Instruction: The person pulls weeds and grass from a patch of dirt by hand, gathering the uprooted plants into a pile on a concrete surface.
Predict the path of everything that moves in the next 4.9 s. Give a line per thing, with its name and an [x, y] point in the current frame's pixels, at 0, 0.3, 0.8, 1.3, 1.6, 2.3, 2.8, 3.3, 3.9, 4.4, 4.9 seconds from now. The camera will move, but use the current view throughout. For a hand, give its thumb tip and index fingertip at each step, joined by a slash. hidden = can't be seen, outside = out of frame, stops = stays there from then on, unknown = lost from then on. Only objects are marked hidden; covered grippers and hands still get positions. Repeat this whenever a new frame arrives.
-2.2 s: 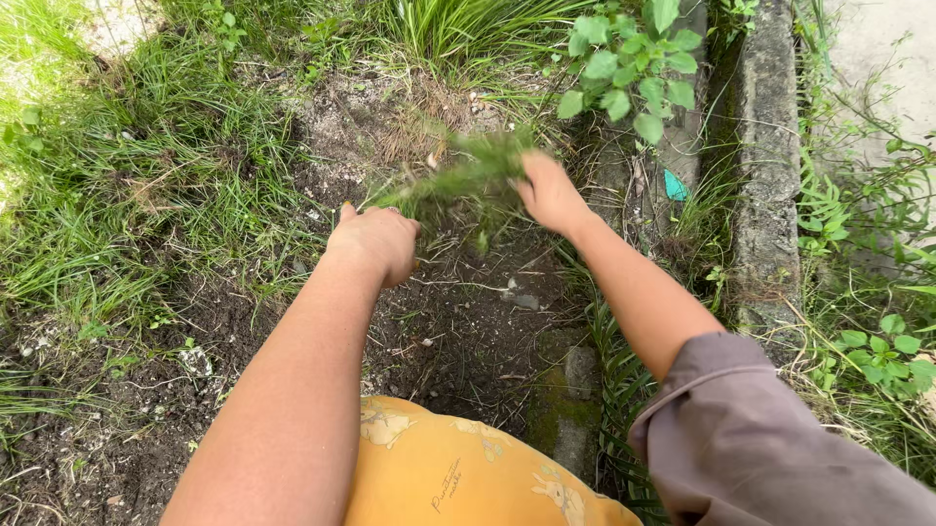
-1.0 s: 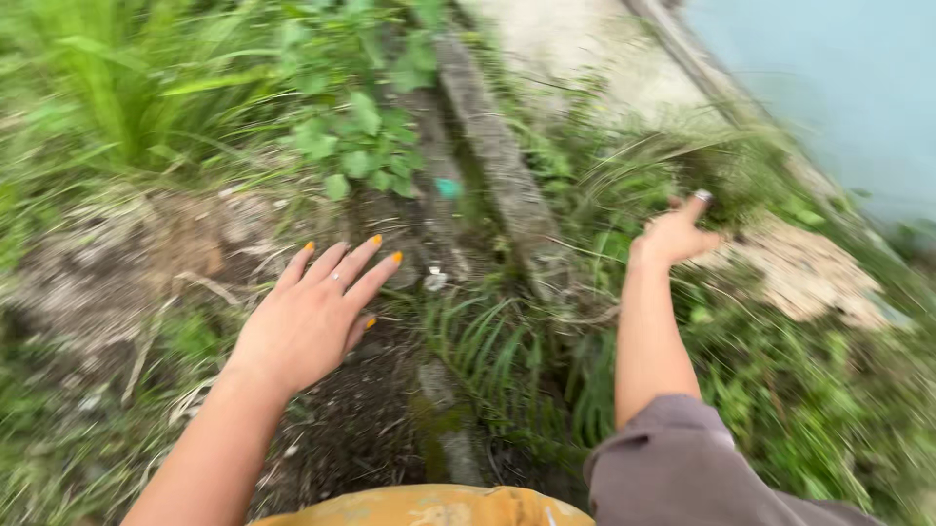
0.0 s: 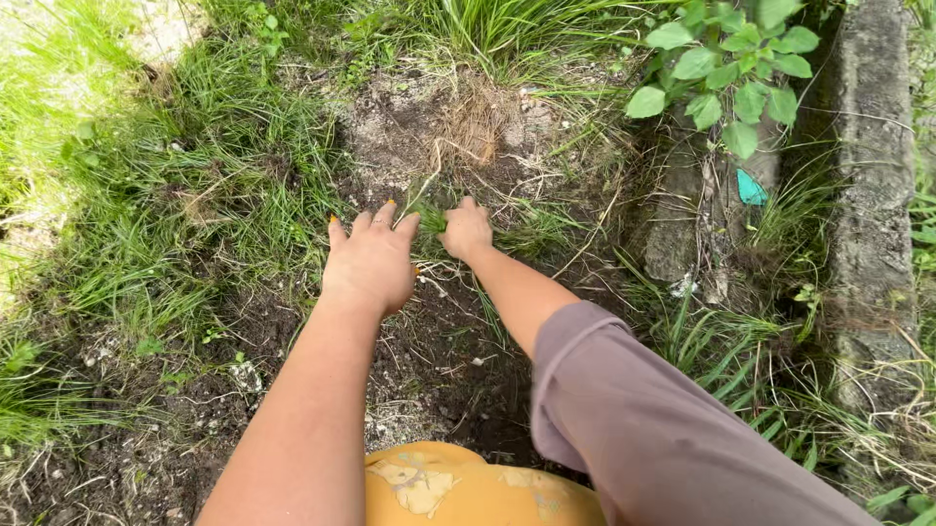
green grass clump with roots: [433, 222] [497, 160] [564, 176] [571, 159] [582, 222] [558, 179] [648, 208] hidden hidden hidden hidden
small grass clump with soil: hidden hidden hidden hidden hidden hidden hidden hidden [533, 214] [550, 160] [595, 220]
left hand: [399, 262]/[411, 210] [420, 262]/[427, 209] [444, 278]/[457, 226] [440, 281]/[456, 234] [434, 280]/[454, 230] [447, 285]/[460, 226] [499, 283]/[550, 234] [500, 274]/[540, 220] [425, 278]/[458, 226] stops
right hand: [437, 241]/[450, 227] [515, 185]/[515, 171] [594, 170]/[588, 155] [595, 162]/[582, 149] [620, 226]/[616, 222] [593, 198]/[579, 177] [670, 222]/[672, 212] [717, 269]/[711, 250] [528, 240]/[526, 242] [579, 163]/[573, 156] [626, 203]/[620, 202]

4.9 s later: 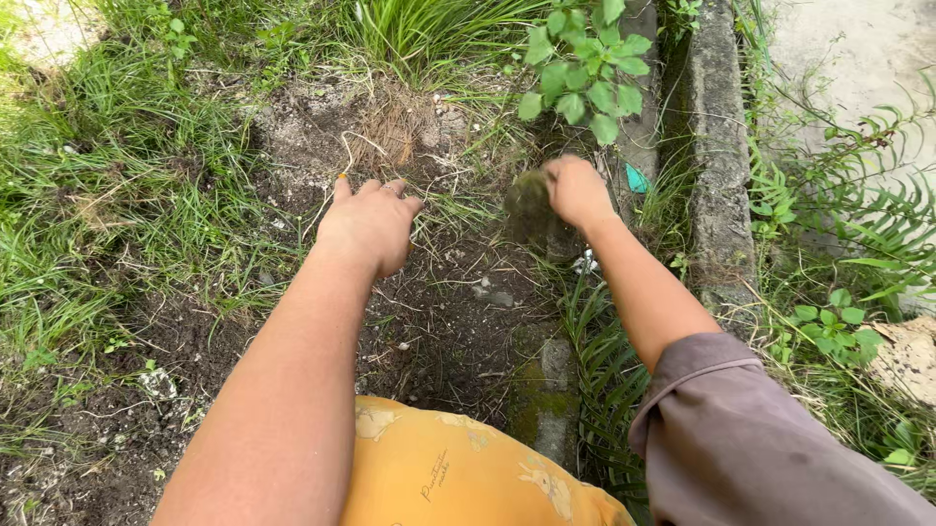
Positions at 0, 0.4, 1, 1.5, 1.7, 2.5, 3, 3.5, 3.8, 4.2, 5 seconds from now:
small grass clump with soil: [529, 200] [533, 228] hidden hidden hidden hidden hidden hidden hidden hidden hidden
bunch of pale dry stems and grass: hidden hidden hidden hidden hidden [451, 197] [443, 184] [469, 203] [397, 240] [383, 259] [362, 270]
left hand: [387, 241]/[414, 204] [400, 249]/[412, 201] [396, 249]/[415, 198] [364, 249]/[387, 198] [361, 240]/[387, 198] [365, 228]/[388, 187] [365, 234]/[387, 189] [355, 236]/[378, 194] [355, 249]/[369, 199] [317, 259]/[337, 213] [297, 278]/[318, 237]
right hand: [554, 183]/[549, 183] [561, 221]/[562, 221] [892, 288]/[883, 246] [434, 201]/[445, 190] [425, 209]/[444, 204] [458, 204]/[457, 208] [455, 198]/[457, 194] [478, 229]/[479, 226] [393, 261]/[418, 232] [414, 270]/[420, 274] [377, 279]/[384, 273]

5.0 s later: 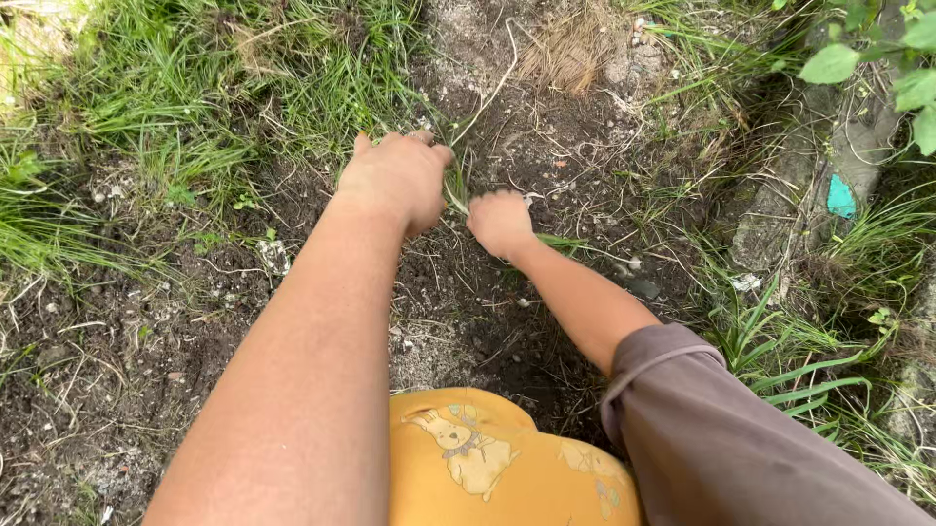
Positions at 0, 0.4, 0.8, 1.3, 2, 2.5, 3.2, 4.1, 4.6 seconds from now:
bunch of pale dry stems and grass: [462, 202] [517, 179] [513, 191] [508, 206] [525, 230] [534, 241] [514, 270] [633, 221] [619, 185]
left hand: [410, 203]/[443, 159] [409, 197]/[443, 153] [416, 199]/[432, 156] [400, 201]/[442, 155] [433, 222]/[464, 193] [427, 222]/[465, 188] [425, 215]/[467, 182] [448, 225]/[476, 185] [444, 230]/[475, 187]
right hand: [475, 218]/[484, 212] [520, 184]/[504, 193] [427, 208]/[434, 202] [529, 226]/[540, 227] [549, 278]/[559, 241] [567, 276]/[567, 270] [517, 324]/[543, 308] [659, 269]/[676, 257] [624, 215]/[645, 178]

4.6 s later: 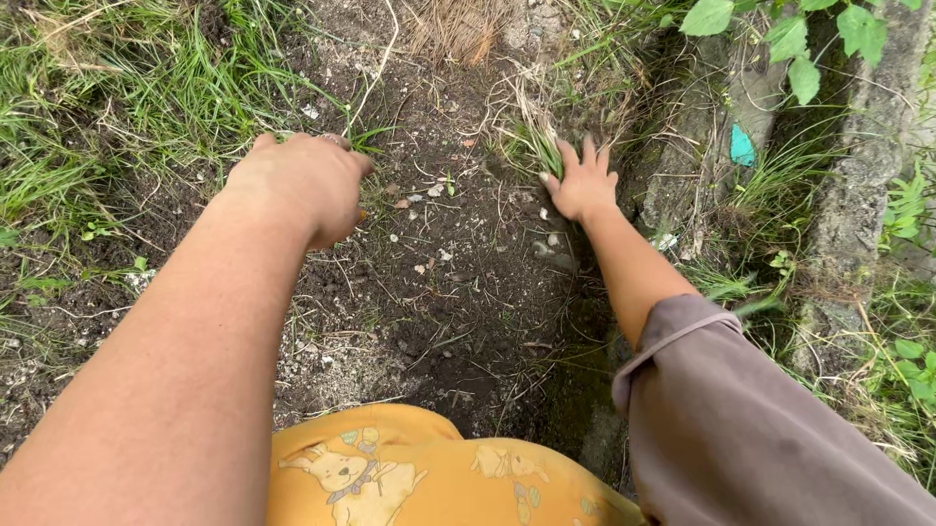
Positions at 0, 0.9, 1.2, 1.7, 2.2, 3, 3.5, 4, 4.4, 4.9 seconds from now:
bunch of pale dry stems and grass: [535, 142] [624, 332] [659, 358] outside hidden hidden hidden hidden hidden hidden
left hand: [335, 210]/[368, 158] [421, 240]/[470, 196] [444, 286]/[468, 241] [519, 302]/[570, 303] [532, 337]/[572, 326] [550, 318]/[572, 305] [561, 309]/[581, 295] [555, 296]/[590, 286] [525, 283]/[564, 265] [460, 249]/[476, 197]
right hand: [544, 172]/[560, 132] [589, 393]/[646, 351] [648, 421]/[676, 388] outside [629, 449]/[657, 363] [621, 332]/[660, 245] [603, 380]/[615, 360] outside outside [554, 203]/[566, 169]

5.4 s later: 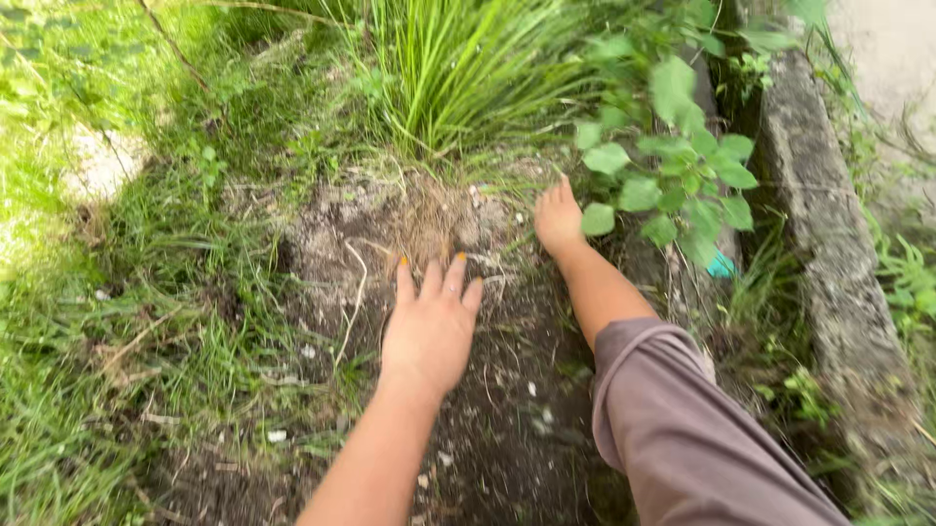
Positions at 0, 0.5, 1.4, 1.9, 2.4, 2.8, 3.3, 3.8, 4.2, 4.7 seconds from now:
tall broad-leaved weed: [670, 164] [722, 268] [797, 321] [842, 368] outside outside outside outside outside outside
left hand: [459, 316]/[473, 274] [453, 321]/[469, 282] [447, 320]/[467, 280] [439, 322]/[460, 279] [427, 349]/[450, 296] [417, 371]/[431, 318] [418, 386]/[429, 323] [414, 382]/[428, 321] [408, 378]/[427, 317] [404, 380]/[426, 319]
right hand: [537, 207]/[540, 196] [544, 243]/[544, 245] [567, 266]/[566, 270] [603, 307]/[599, 305] [611, 302]/[607, 287] [634, 327]/[617, 317] [647, 327]/[625, 322] [652, 332]/[633, 325] [643, 330]/[617, 326] [649, 329]/[627, 329]

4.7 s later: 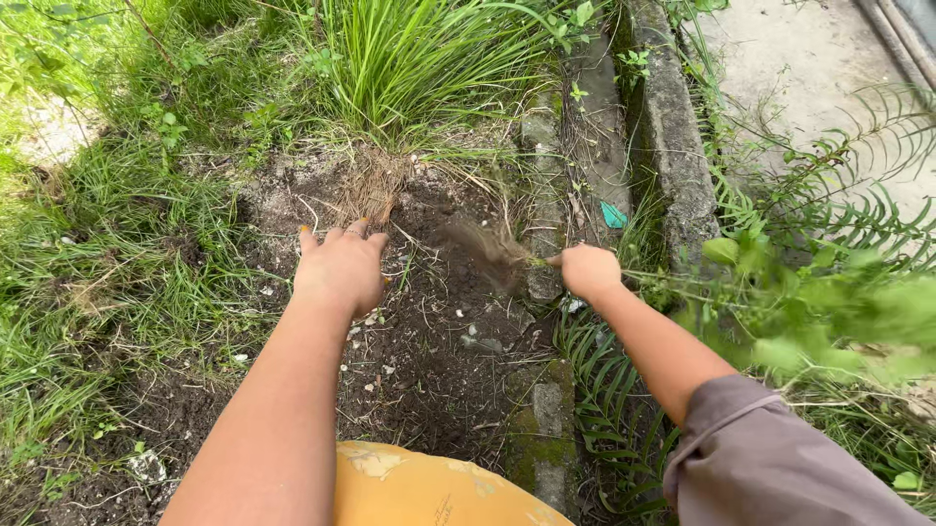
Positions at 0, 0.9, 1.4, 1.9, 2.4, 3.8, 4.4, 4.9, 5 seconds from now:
tall broad-leaved weed: [768, 300] outside [905, 392] hidden hidden hidden hidden hidden hidden
small weed tuft: hidden hidden hidden hidden [416, 280] [412, 276] [376, 313] [652, 267] [807, 263]
left hand: [361, 277]/[379, 235] [415, 260]/[453, 215] [350, 244]/[349, 197] [341, 246]/[343, 209] [353, 253]/[360, 216] [333, 259]/[338, 223] [299, 277]/[303, 234] [388, 291]/[400, 239] [395, 288]/[411, 235]
right hand: [567, 260]/[551, 264] outside [569, 267]/[575, 249] [412, 257]/[421, 243] [411, 253]/[414, 251] [429, 267]/[424, 264] [408, 318]/[400, 310] [677, 271]/[664, 264] [833, 283]/[830, 288]

